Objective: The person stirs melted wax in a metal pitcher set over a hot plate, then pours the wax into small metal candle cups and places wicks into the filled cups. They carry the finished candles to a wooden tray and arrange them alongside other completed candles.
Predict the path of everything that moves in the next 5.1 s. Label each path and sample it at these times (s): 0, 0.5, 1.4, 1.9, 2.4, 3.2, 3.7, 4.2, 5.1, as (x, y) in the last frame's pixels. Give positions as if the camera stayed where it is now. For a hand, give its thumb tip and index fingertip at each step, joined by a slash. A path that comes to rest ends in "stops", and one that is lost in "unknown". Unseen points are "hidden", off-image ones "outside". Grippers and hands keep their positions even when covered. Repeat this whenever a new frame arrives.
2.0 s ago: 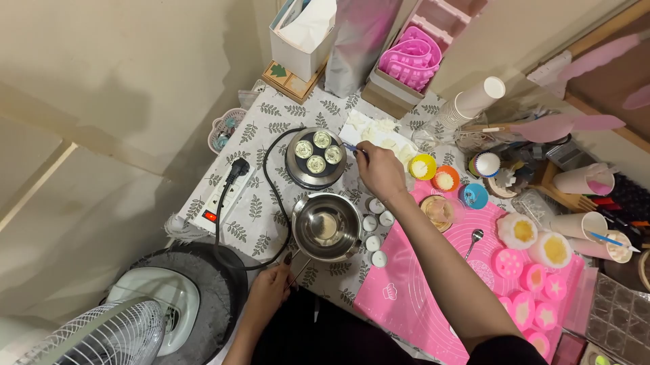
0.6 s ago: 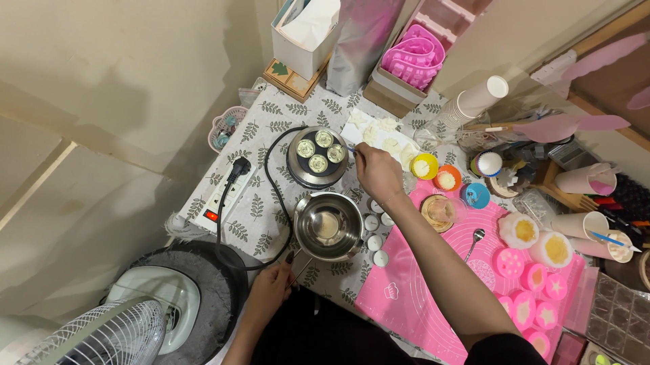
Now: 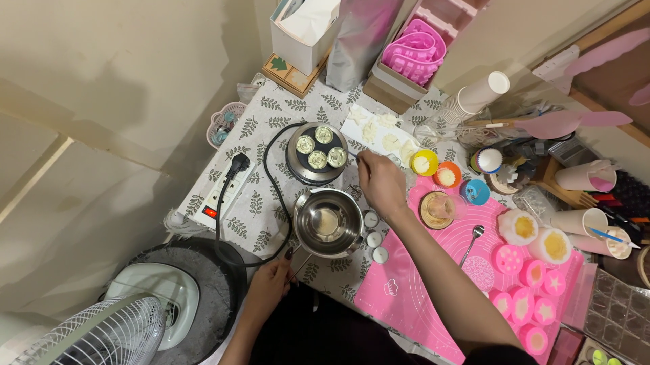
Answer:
blue tweezers: (353, 155) (347, 212) (333, 228) hidden hidden hidden (344, 240) (345, 238) (353, 242)
small metal candle cup: (337, 157) (331, 211) (321, 227) (331, 224) (333, 224) (331, 226) (330, 223) (333, 217) (339, 224)
left hand: (288, 256)/(289, 282) (283, 257)/(286, 280) (292, 268)/(291, 274) (322, 271)/(332, 279) (339, 230)/(344, 230) (335, 233)/(338, 232) (334, 234)/(338, 232) (337, 234)/(340, 231) (291, 242)/(284, 226)
right hand: (361, 163)/(360, 158) (354, 219)/(353, 214) (351, 245)/(341, 229) (355, 248)/(346, 231) (353, 251)/(346, 235) (348, 258)/(341, 237) (348, 242)/(350, 240) (347, 241)/(342, 241) (352, 246)/(352, 241)

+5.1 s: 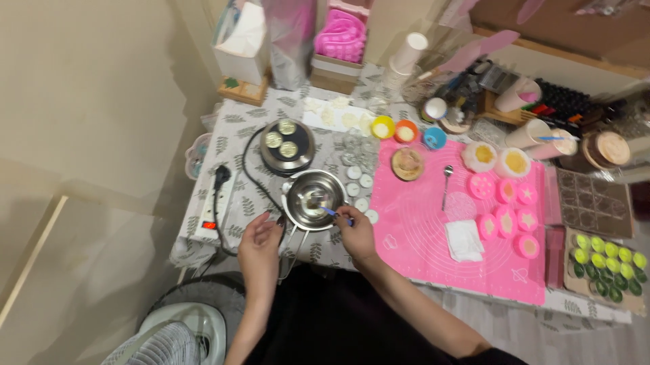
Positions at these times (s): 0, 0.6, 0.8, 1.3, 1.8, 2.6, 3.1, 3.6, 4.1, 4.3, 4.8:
small metal candle cup: (318, 201) (331, 194) (336, 194) (354, 193) (351, 193) (354, 188) (349, 188) (341, 188) stops
white paper tissue: (464, 240) (464, 240) (464, 240) (464, 240) (463, 247) (438, 240) stops
left hand: (276, 226)/(266, 214) (296, 216)/(283, 206) (391, 214)/(383, 198) (463, 274)/(467, 256) (453, 255)/(458, 252) (424, 251)/(425, 242) (435, 256)/(432, 242) (372, 232)/(373, 219) (285, 212)/(270, 188) (286, 217)/(273, 195) (277, 220)/(264, 199)
right hand: (335, 218)/(334, 213) (340, 213)/(340, 209) (338, 221)/(340, 211) (344, 218)/(344, 213) (349, 218)/(346, 214) (351, 216)/(350, 209) (347, 215)/(346, 208) (339, 219)/(347, 211) (344, 217)/(342, 212) stops

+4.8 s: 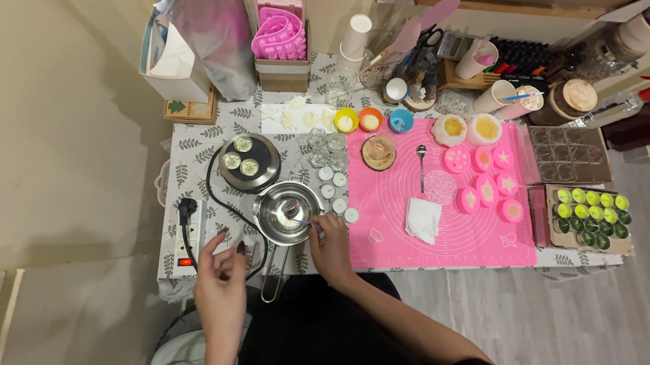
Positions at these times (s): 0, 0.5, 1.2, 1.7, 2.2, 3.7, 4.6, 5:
blue tweezers: (309, 224) (313, 226) (304, 224) (309, 226) hidden outside hidden hidden
small metal candle cup: (292, 209) (300, 212) (291, 214) (294, 212) (351, 202) (561, 259) hidden hidden
left hand: (238, 255)/(222, 236) (241, 257)/(224, 239) (238, 255)/(225, 237) (240, 251)/(227, 232) (249, 250)/(236, 232) (584, 263)/(573, 241) (571, 260)/(559, 253) (554, 259)/(545, 254)
right hand: (312, 230)/(311, 226) (320, 228)/(317, 224) (314, 230)/(311, 230) (313, 224)/(313, 227) (358, 222)/(362, 224) outside (532, 275)/(537, 282) (535, 281)/(532, 283)

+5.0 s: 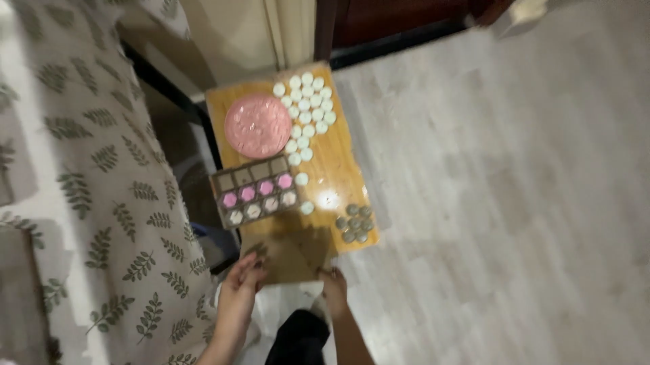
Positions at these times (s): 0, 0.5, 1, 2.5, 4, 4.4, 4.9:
brown cardboard sheet: (288, 255) (405, 253) hidden outside outside outside outside
left hand: (254, 267)/(255, 256) outside unknown
right hand: (320, 271)/(324, 272) (516, 357)/(530, 351) unknown

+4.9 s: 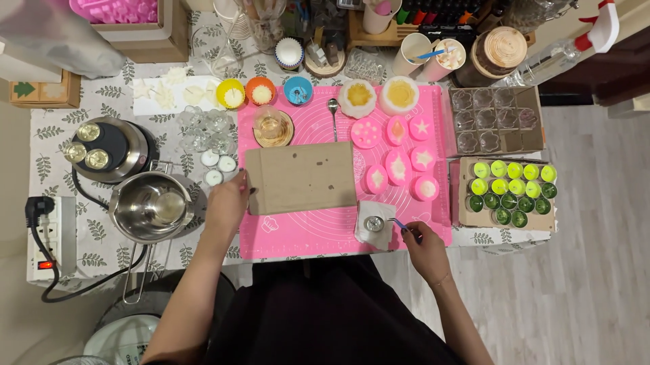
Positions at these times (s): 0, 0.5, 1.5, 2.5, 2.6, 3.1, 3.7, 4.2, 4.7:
blue tweezers: (399, 225) (402, 223) (389, 219) (324, 182) (330, 187) (400, 205) (367, 216) (230, 178) (209, 175)
small metal candle cup: (374, 223) (374, 223) (373, 219) (264, 157) stops
white paper tissue: (375, 225) (375, 225) (375, 225) (375, 225) (375, 225) (374, 222) (345, 224) (104, 242) outside
left hand: (247, 188)/(245, 176) (246, 214)/(244, 188) (253, 221)/(239, 199) (244, 189)/(228, 167) (250, 190)/(241, 172) (263, 197)/(244, 172) (331, 216)/(337, 219) (83, 259)/(97, 247) outside
right hand: (405, 231)/(408, 228) (404, 228)/(405, 224) (394, 226)/(394, 221) (329, 187)/(333, 185) (334, 192)/(339, 189) (401, 210)/(403, 210) (358, 225)/(357, 227) (240, 185)/(240, 181) (209, 178)/(212, 173)

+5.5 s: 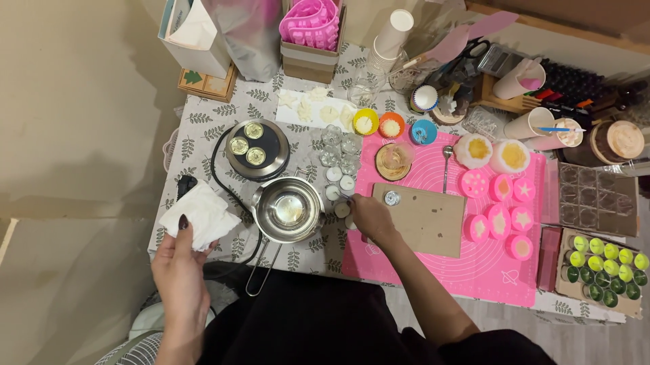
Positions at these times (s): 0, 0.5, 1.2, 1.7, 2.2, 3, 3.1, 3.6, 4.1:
blue tweezers: (348, 200) (347, 199) (291, 144) (294, 144) (302, 145) (293, 121) (289, 119) (273, 120) (273, 126)
white paper tissue: (200, 215) (201, 216) (187, 233) (188, 228) (189, 229) (207, 211) (208, 209) (201, 215) (200, 213)
white tealight candle: (332, 192) (336, 193) (279, 142) stops
left hand: (185, 228)/(194, 221) (186, 226)/(194, 222) (166, 245)/(177, 235) (167, 241)/(181, 234) (169, 241)/(183, 233) (187, 226)/(201, 216) (189, 224)/(203, 214) (182, 230)/(198, 220) (180, 227)/(194, 216)
right hand: (351, 203)/(354, 203) (351, 200)/(351, 202) (300, 147)/(300, 153) (300, 148)/(303, 153) (307, 148)/(311, 151) (307, 124)/(309, 123) (301, 122)/(304, 120) (281, 122)/(284, 119) (279, 128)/(282, 127)

